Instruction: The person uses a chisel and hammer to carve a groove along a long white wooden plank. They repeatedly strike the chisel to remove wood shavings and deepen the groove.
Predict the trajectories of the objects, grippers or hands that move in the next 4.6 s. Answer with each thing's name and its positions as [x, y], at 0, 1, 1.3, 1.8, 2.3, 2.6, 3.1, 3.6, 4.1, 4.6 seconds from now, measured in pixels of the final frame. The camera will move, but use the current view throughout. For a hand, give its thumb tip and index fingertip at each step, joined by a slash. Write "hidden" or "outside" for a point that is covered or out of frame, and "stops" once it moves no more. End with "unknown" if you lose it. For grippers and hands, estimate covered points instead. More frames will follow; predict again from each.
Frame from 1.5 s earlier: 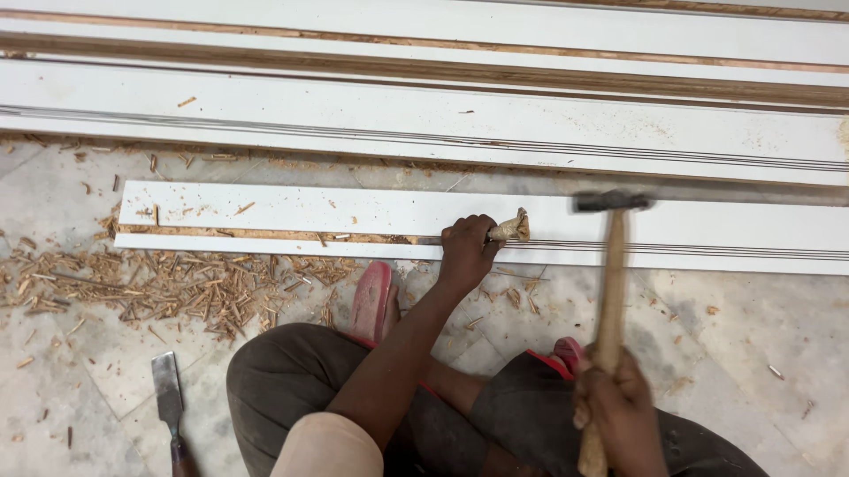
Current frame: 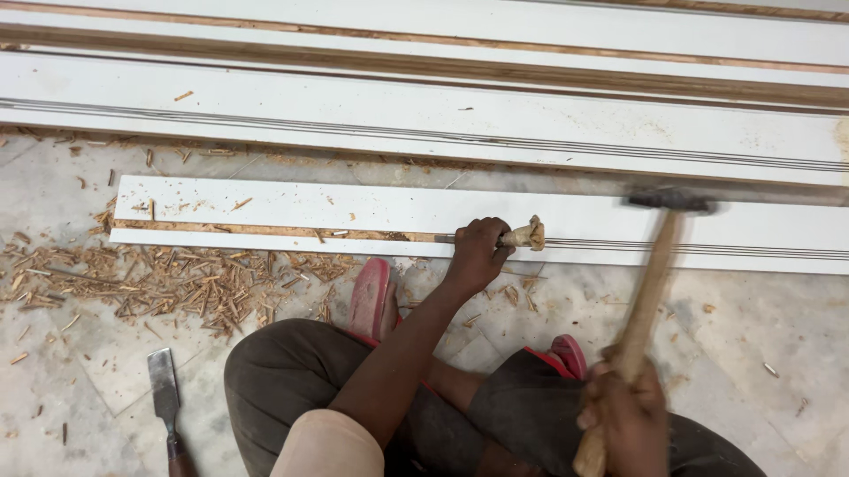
ball-peen hammer with wooden handle: [645, 305] [572, 320] [640, 304] [564, 320] [706, 300] [556, 318] [722, 298] [740, 295] [657, 288] [640, 297]
chisel with frayed wooden handle and green band: [501, 238] [499, 232] [498, 233] [488, 235] [490, 233] [475, 231] [486, 232] [482, 229] [484, 231] [489, 231]
left hand: [511, 248]/[508, 233] [513, 243]/[505, 227] [511, 244]/[503, 227] [502, 244]/[495, 233] [504, 244]/[497, 232] [494, 238]/[485, 229] [501, 242]/[490, 231] [499, 236]/[486, 227] [499, 238]/[491, 227] [500, 242]/[494, 230]
right hand: [599, 371]/[601, 358] [558, 381]/[562, 366] [580, 374]/[583, 359] [554, 375]/[560, 365] [639, 365]/[643, 349] [544, 371]/[548, 359] [641, 365]/[649, 351] [644, 364]/[654, 355] [598, 357]/[604, 346] [582, 365]/[587, 353]

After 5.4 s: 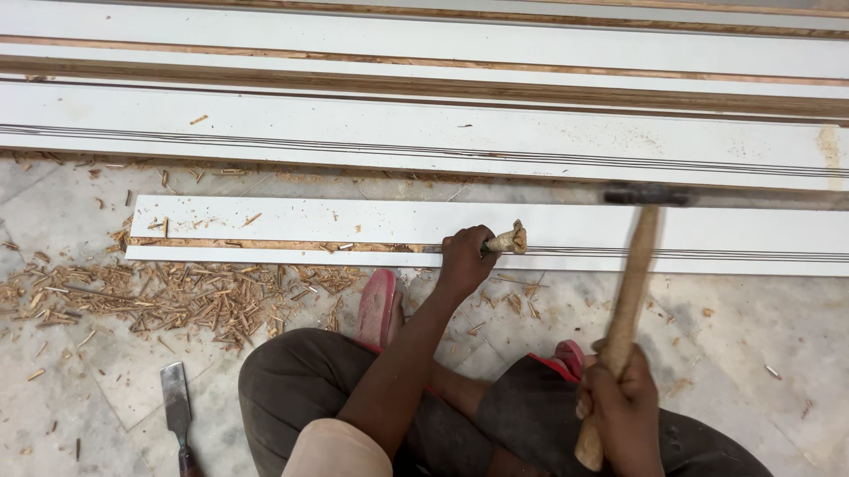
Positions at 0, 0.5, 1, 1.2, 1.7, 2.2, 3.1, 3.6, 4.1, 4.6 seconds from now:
ball-peen hammer with wooden handle: [625, 307] [618, 312] [682, 298] [564, 322] [583, 314] [596, 323] [584, 330] [584, 330] [573, 325] [567, 323]
chisel with frayed wooden handle and green band: [487, 245] [482, 243] [493, 244] [490, 243] [488, 241] [508, 249] [529, 254] [536, 238] [507, 207] [507, 212]
left hand: [497, 251]/[491, 241] [491, 250]/[487, 240] [505, 254]/[499, 243] [501, 252]/[495, 241] [496, 253]/[491, 240] [516, 262]/[512, 248] [548, 266]/[538, 253] [544, 246]/[539, 237] [516, 218]/[515, 207] [513, 225]/[521, 204]
right hand: [588, 363]/[590, 351] [585, 366]/[587, 353] [616, 367]/[623, 352] [555, 379]/[558, 368] [554, 377]/[560, 361] [575, 353]/[572, 354] [568, 350]/[567, 356] [567, 350]/[566, 354] [557, 348]/[557, 348] [549, 347]/[551, 347]

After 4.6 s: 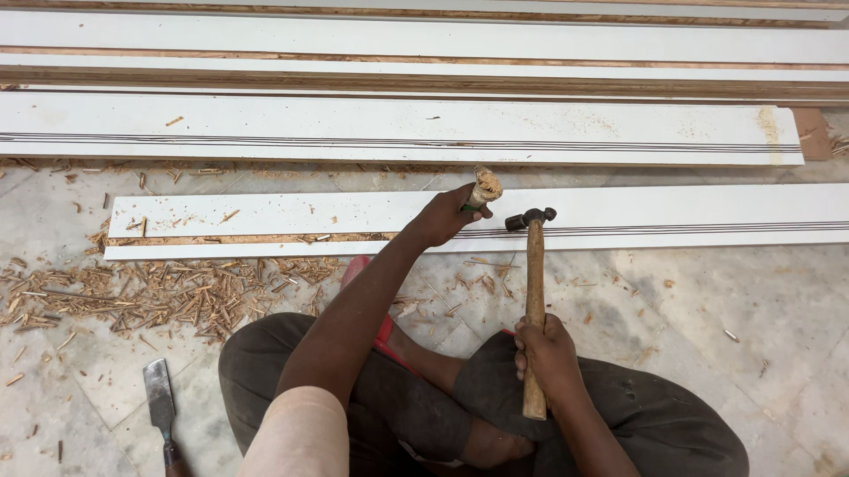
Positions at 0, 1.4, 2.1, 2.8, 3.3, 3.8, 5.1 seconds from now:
ball-peen hammer with wooden handle: [535, 302] [537, 302] [533, 279] [772, 227] [804, 240] [715, 238] [560, 277]
chisel with frayed wooden handle and green band: [474, 201] [463, 206] [462, 204] [464, 205] [466, 202] [480, 206] [431, 220]
left hand: [480, 214]/[487, 193] [472, 218]/[469, 211] [471, 218]/[466, 212] [470, 218]/[466, 211] [470, 217]/[466, 209] [476, 223]/[474, 212] [448, 223]/[439, 218]
right hand: [518, 325]/[521, 326] [521, 328]/[526, 333] [520, 330]/[530, 315] [625, 316]/[631, 299] [638, 306]/[649, 295] [619, 310]/[623, 306] [539, 320]/[543, 310]

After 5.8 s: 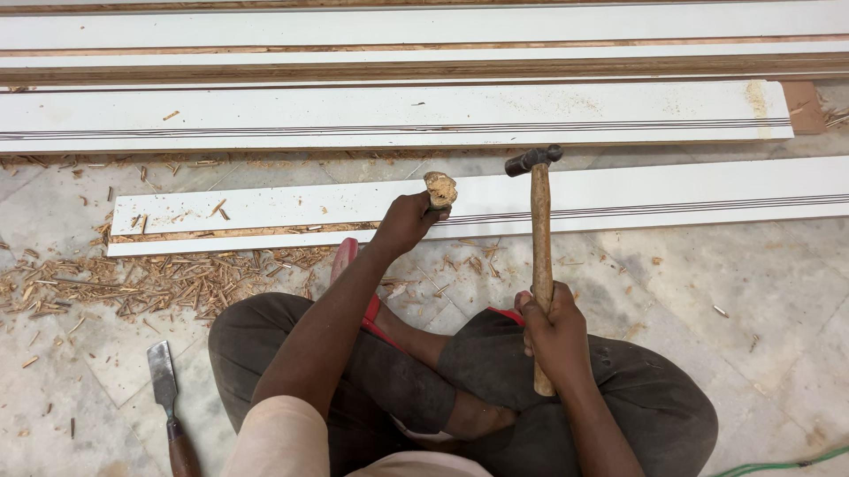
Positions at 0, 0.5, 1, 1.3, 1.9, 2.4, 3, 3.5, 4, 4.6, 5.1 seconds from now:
ball-peen hammer with wooden handle: [541, 258] [536, 260] [519, 251] [515, 252] [565, 240] [590, 255] [625, 246] [591, 252] [556, 255] [548, 261] [555, 260]
chisel with frayed wooden handle and green band: [432, 205] [431, 202] [441, 205] [444, 205] [445, 204] [463, 206] [469, 208] [435, 192] [444, 193] [458, 197] [458, 200]
left hand: [447, 212]/[433, 211] [445, 208]/[434, 207] [451, 212]/[444, 206] [452, 213]/[444, 206] [452, 215]/[446, 210] [462, 216]/[459, 209] [460, 220]/[460, 211] [437, 207]/[433, 196] [451, 207]/[449, 197] [458, 211]/[455, 201] [456, 213]/[453, 205]
right hand: [522, 294]/[528, 297] [519, 297]/[523, 299] [512, 314]/[524, 302] [518, 313]/[534, 305] [556, 304]/[566, 299] [562, 298]/[566, 296] [567, 297]/[574, 293] [555, 291]/[558, 284] [532, 293]/[533, 288] stops

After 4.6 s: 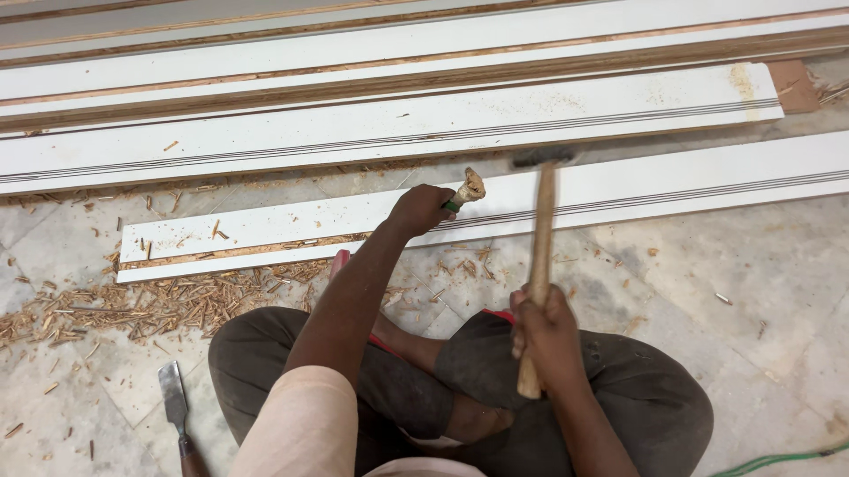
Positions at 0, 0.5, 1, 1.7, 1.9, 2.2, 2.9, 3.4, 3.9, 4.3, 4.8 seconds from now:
ball-peen hammer with wooden handle: [540, 261] [547, 260] [521, 260] [572, 239] [507, 275] [566, 238] [506, 270] [495, 285] [521, 280] [516, 279] [514, 279]
chisel with frayed wooden handle and green band: [454, 203] [454, 206] [426, 210] [449, 206] [435, 209] [429, 202] [441, 205] [423, 221] [387, 198] [436, 195] [443, 196]
left hand: [454, 216]/[451, 207] [453, 219]/[449, 211] [425, 221]/[423, 213] [447, 219]/[444, 210] [437, 221]/[433, 212] [435, 216]/[432, 205] [443, 219]/[439, 208] [416, 222]/[416, 223] [398, 208]/[389, 203] [448, 204]/[440, 195] [453, 205]/[448, 193]
right hand: [520, 301]/[522, 297] [524, 298]/[527, 293] [505, 297]/[509, 297] [536, 289]/[542, 279] [492, 311]/[496, 305] [535, 291]/[539, 278] [492, 308]/[497, 306] [481, 314]/[490, 315] [506, 298]/[509, 307] stops

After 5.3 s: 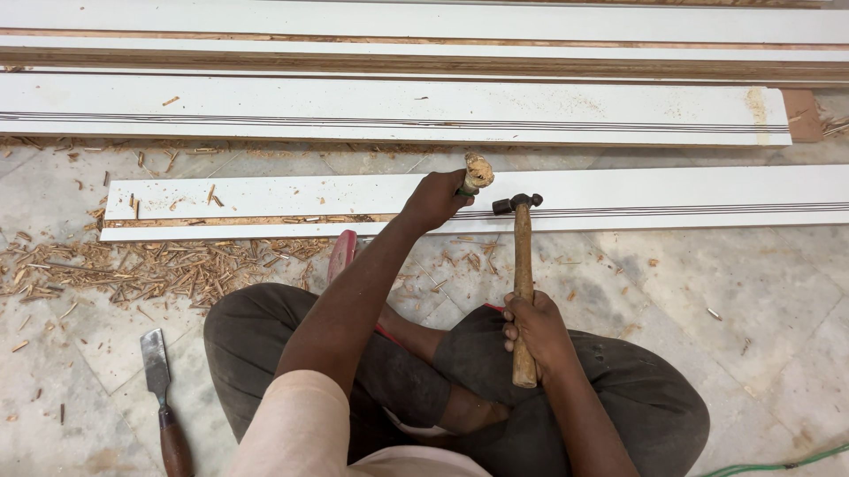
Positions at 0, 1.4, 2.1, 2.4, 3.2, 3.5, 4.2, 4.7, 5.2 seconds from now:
ball-peen hammer with wooden handle: [523, 278] [525, 274] [532, 264] [529, 255] [531, 273] [766, 177] [556, 267] [533, 280] [564, 261]
chisel with frayed wooden handle and green band: [466, 189] [465, 184] [461, 185] [466, 185] [470, 191] [473, 190] [479, 195] [442, 216] [453, 172]
left hand: [472, 199]/[467, 187] [472, 196]/[470, 184] [469, 196]/[468, 182] [469, 197]/[468, 185] [473, 201]/[473, 184] [474, 203]/[472, 190] [472, 206]/[477, 196] [431, 213]/[440, 210] [460, 186]/[461, 170]
right hand: [507, 296]/[509, 304] [509, 302]/[510, 305] [511, 302]/[513, 301] [508, 304]/[514, 300] [527, 314]/[540, 301] [634, 287]/[652, 278] [542, 296]/[543, 295] [520, 298]/[522, 304] [543, 287]/[543, 285]

